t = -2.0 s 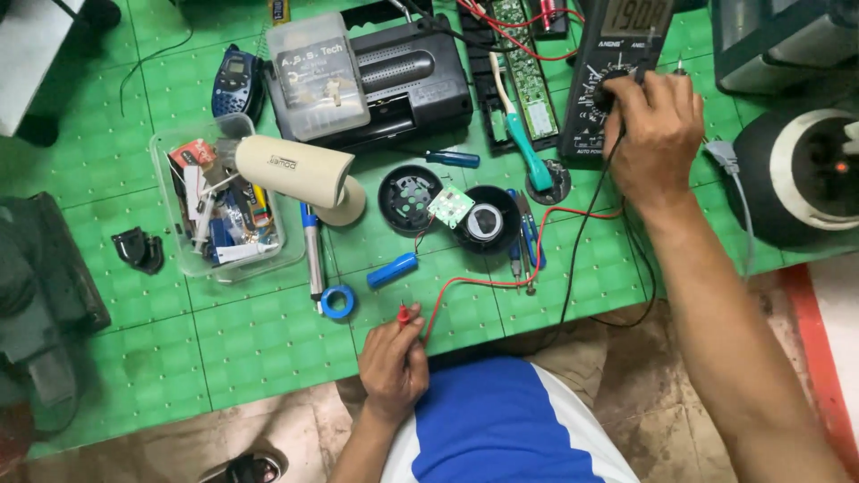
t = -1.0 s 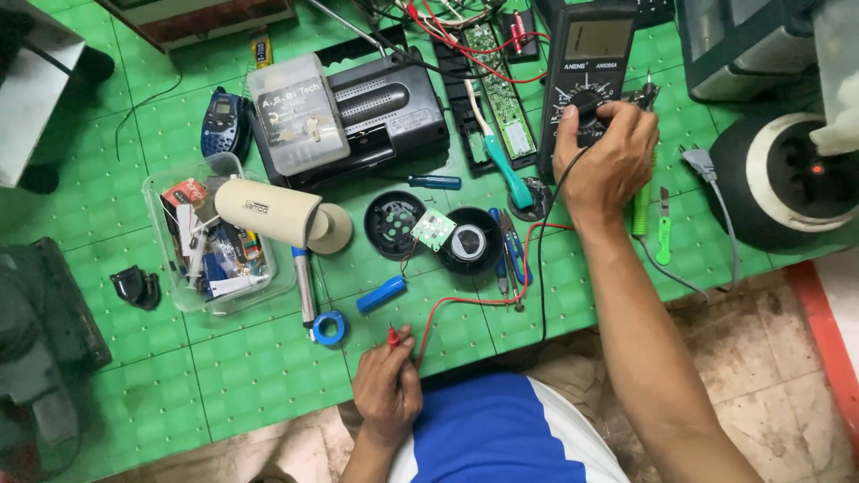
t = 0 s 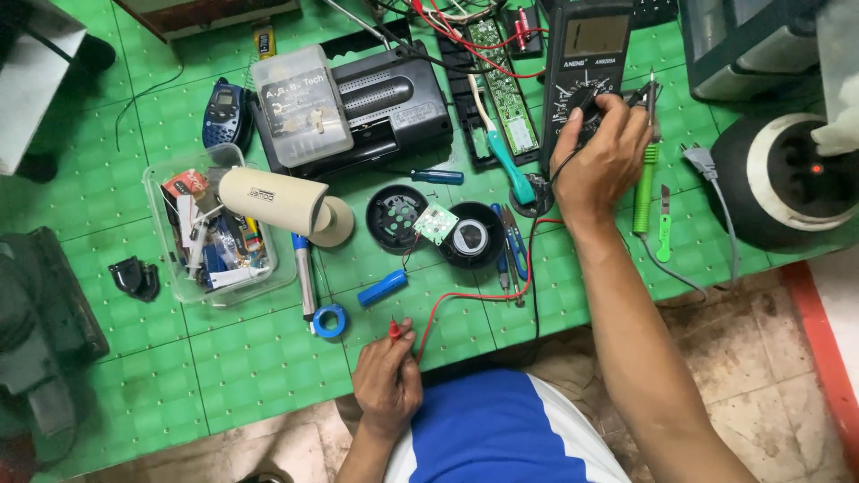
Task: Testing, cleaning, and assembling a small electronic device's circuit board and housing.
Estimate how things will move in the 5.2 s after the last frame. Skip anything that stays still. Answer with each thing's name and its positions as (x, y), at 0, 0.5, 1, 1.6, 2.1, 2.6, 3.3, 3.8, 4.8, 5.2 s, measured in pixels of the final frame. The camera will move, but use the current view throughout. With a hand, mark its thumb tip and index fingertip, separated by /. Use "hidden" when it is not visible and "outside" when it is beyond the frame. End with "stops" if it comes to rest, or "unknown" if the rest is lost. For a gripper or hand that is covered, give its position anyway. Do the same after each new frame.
red multimeter probe: (395, 333) (396, 332) (401, 329) (401, 328) (398, 342) (575, 326) (641, 184) (558, 228) (563, 233) (563, 233)
black multimeter probe: (644, 95) (634, 94) (637, 90) (632, 92) (674, 125) (628, 321) (678, 184) (644, 208) (584, 253) (584, 253)
gray power plug: (701, 161) (701, 161) (701, 161) (701, 161) (701, 161) (701, 161) (701, 161) (701, 161) (730, 194) (842, 212)
left hand: (403, 348)/(411, 335) (404, 349)/(412, 336) (402, 350)/(412, 333) (401, 348)/(411, 333) (409, 372)/(422, 350) (560, 386)/(592, 321) (505, 378)/(518, 353) (504, 369)/(517, 354) (502, 357)/(516, 347) (505, 357)/(517, 347)
right hand: (581, 111)/(600, 102) (583, 112)/(595, 97) (581, 112)/(592, 99) (577, 115)/(587, 100) (627, 165)/(629, 129) (595, 356)/(603, 326) (651, 207)/(653, 190) (571, 246)/(568, 231) (747, 209)/(754, 196) outside

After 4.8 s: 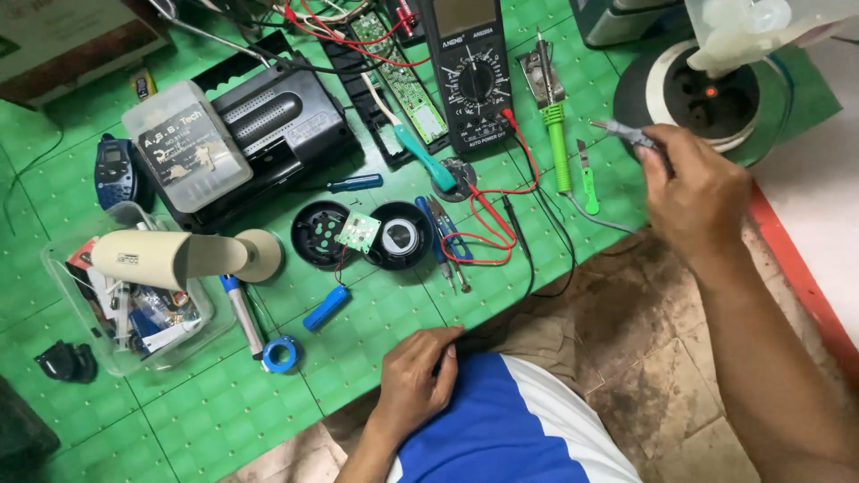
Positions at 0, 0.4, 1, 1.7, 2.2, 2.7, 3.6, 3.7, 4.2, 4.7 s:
gray power plug: (631, 136) (741, 127) (727, 110) hidden hidden hidden hidden hidden hidden hidden
blue solder wire spool: (279, 354) (279, 354) (279, 354) (279, 354) (279, 354) (279, 354) (260, 380) (250, 388) (377, 412) (389, 390)
left hand: (451, 347)/(462, 333) (452, 346)/(463, 333) (451, 342)/(461, 330) (448, 337)/(455, 323) (432, 352)/(441, 336) (317, 381)/(288, 380) (277, 366)/(248, 370) (270, 376)/(237, 379) (396, 414)/(364, 393) (416, 390)/(385, 360)
right hand: (649, 147)/(651, 132) (774, 122)/(775, 114) (734, 104)/(753, 102) unknown

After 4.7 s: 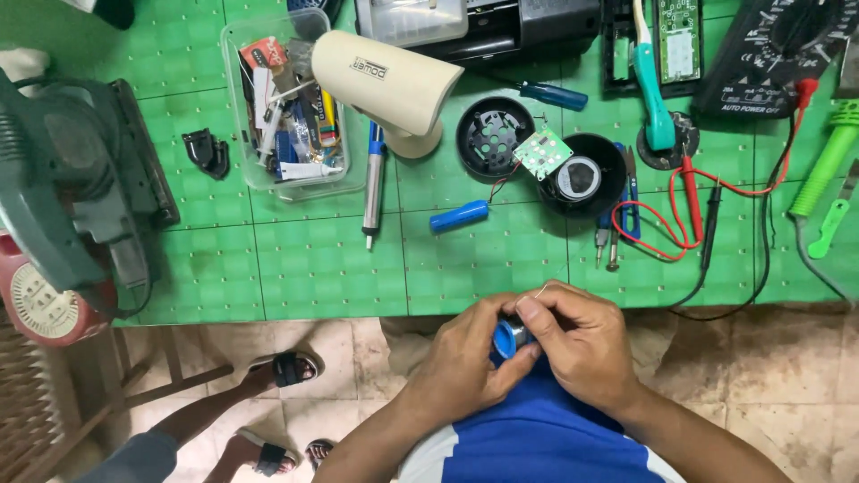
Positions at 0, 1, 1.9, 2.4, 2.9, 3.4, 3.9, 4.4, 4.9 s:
blue solder wire spool: (510, 337) hidden (393, 262) (389, 241) (381, 251) hidden hidden hidden hidden
teal and white toothbrush: (646, 71) (646, 71) (654, 49) (656, 52) (660, 49) (695, 83) (650, 172) (617, 169) (634, 167)
left hand: (534, 350)/(514, 304) (395, 282)/(397, 282) (411, 243)/(386, 242) (442, 257)/(405, 243) (506, 166)/(502, 128) (517, 142)/(521, 137) (527, 140)/(533, 144) (528, 132)/(528, 147) (526, 132)/(526, 145)
right hand: (522, 304)/(510, 310) (698, 188)/(677, 194) (635, 53)/(674, 33) (643, 49)/(671, 34) (651, 46)/(676, 33) (692, 79)/(703, 75) (651, 166)/(651, 158) (622, 158)/(614, 157) (641, 158)/(637, 157)

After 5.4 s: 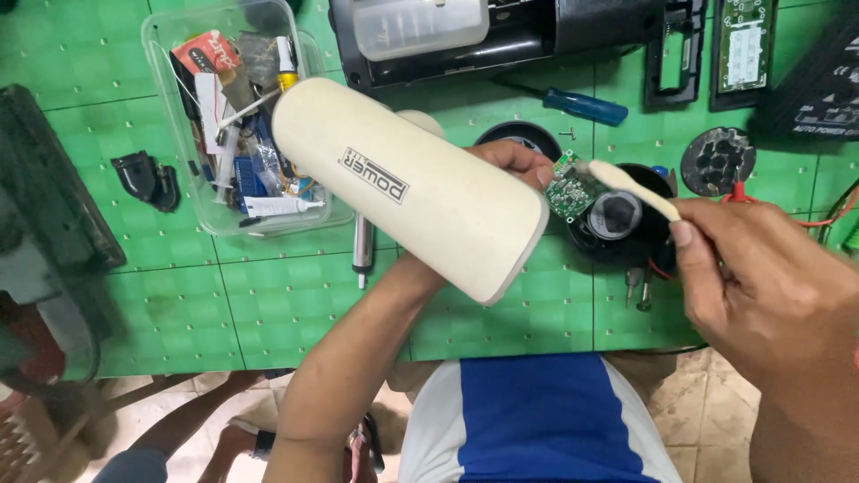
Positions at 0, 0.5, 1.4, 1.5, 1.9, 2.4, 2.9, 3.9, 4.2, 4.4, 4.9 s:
teal and white toothbrush: (675, 217) (666, 225) (710, 278) (691, 277) (645, 271) (763, 276) (778, 107) (699, 117) stops
small green circuit board: (573, 189) (572, 184) (564, 174) (565, 174) (567, 175) (573, 184) (566, 210) stops
blue cylindrical battery: (497, 299) (497, 299) (497, 299) (497, 299) (497, 299) (497, 299) (497, 299) (500, 274) (478, 302) (498, 360) (569, 299)
round black perforated cover: (519, 138) (519, 138) (519, 138) (519, 138) (519, 138) (519, 138) (519, 138) (512, 153) (509, 184) (506, 218) (506, 291)
left hand: (551, 168)/(551, 177) (547, 168)/(550, 174) (541, 158)/(540, 163) (541, 158)/(540, 164) (539, 158)/(541, 164) (525, 201)/(525, 144) (456, 199)/(516, 134) (485, 173)/(554, 128) (470, 202)/(533, 159) (488, 261)/(519, 180) (514, 351)/(509, 261)
right hand: (690, 214)/(671, 204) (677, 224)/(665, 214) (720, 283)/(712, 261) (697, 281)/(693, 266) (674, 288)/(660, 260) (772, 286)/(756, 255) (757, 89)/(786, 68) (502, 287)/(486, 288) (509, 288)/(494, 295) (516, 332)/(505, 311) (579, 306)/(564, 271)

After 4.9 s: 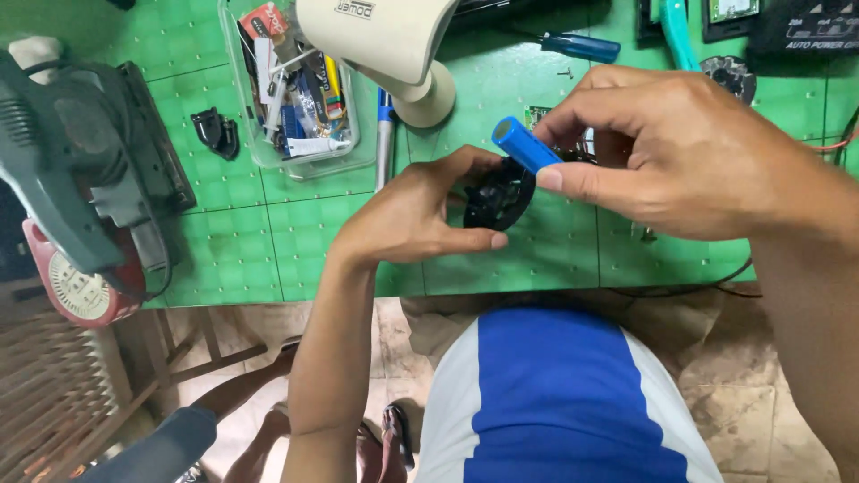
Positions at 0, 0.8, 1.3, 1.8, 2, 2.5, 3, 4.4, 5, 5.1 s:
blue cylindrical battery: (528, 148) (537, 192) (536, 216) stops
round black perforated cover: (498, 195) (479, 168) (478, 182) (485, 180) (490, 182) (485, 182) (487, 180) (480, 150) (482, 155) (484, 156)
left hand: (501, 240)/(501, 169) (436, 167)/(477, 164) (426, 156)/(475, 170) (440, 161)/(468, 170) (443, 160)/(470, 174) (451, 159)/(475, 185) (448, 160)/(463, 196) (448, 143)/(480, 171) stops
right hand: (550, 178)/(540, 155) (567, 204)/(545, 171) (582, 206)/(554, 201) (580, 216)/(563, 200) (546, 180)/(537, 158) (518, 164)/(516, 159) (513, 169)/(514, 162) (501, 141)/(505, 134) (512, 143)/(507, 136) (513, 146)/(509, 137)

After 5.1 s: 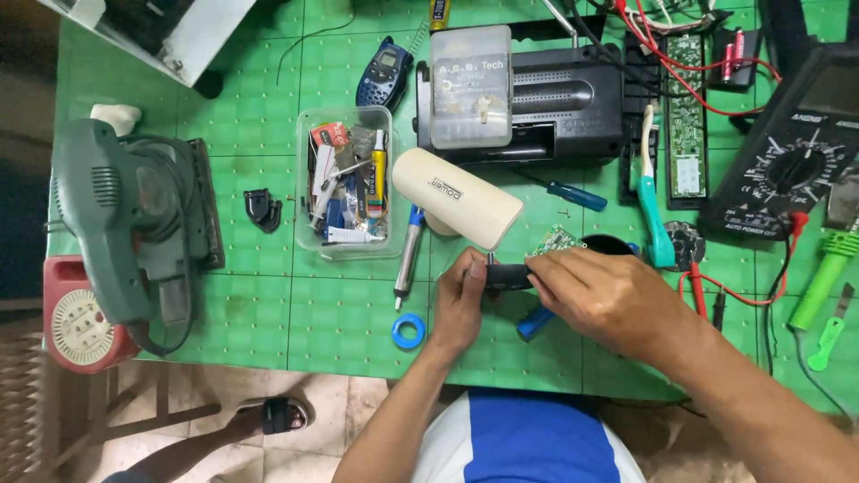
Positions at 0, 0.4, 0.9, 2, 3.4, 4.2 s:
tiny black plastic piece: hidden hidden hidden hidden (538, 258) (514, 207)
left hand: (476, 257)/(499, 279) (476, 258)/(500, 280) (476, 258)/(502, 279) (483, 254)/(499, 257) (479, 255)/(503, 266) (489, 263)/(510, 268)
right hand: (534, 276)/(531, 268) (529, 280)/(535, 265) (543, 276)/(537, 266) (552, 262)/(537, 265) (553, 255)/(540, 258) (515, 216)/(525, 212)

